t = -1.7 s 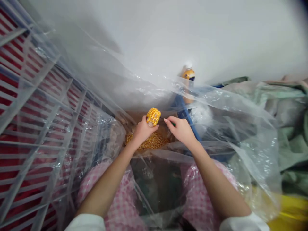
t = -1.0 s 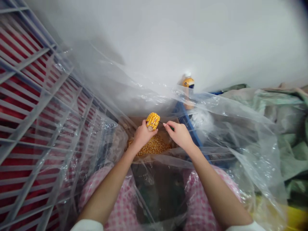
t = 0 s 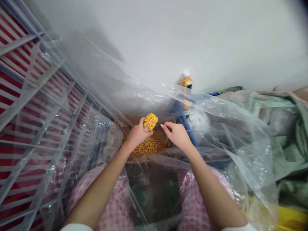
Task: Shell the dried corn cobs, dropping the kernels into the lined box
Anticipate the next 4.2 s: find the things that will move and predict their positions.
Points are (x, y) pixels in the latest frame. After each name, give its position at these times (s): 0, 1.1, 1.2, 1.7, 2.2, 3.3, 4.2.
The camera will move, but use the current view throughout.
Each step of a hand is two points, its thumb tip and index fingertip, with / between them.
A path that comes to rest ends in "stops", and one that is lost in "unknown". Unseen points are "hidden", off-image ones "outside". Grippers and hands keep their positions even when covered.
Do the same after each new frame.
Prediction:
small thin metal pick: (159, 124) (167, 124) (163, 125) (155, 122) (157, 122) (157, 126) (156, 122)
right hand: (162, 126)/(164, 132) (168, 121)/(168, 128) (165, 122)/(164, 128) (159, 124)/(159, 129) (160, 124)/(160, 128) (159, 127)/(160, 133) (159, 122)/(160, 129)

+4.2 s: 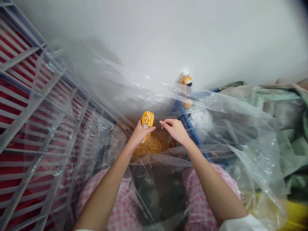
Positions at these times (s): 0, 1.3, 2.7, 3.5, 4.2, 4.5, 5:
left hand: (155, 126)/(148, 121) (158, 130)/(153, 123) (157, 124)/(154, 125) (155, 124)/(153, 123) (155, 121)/(153, 123) (155, 121)/(153, 122) (152, 119)/(153, 122)

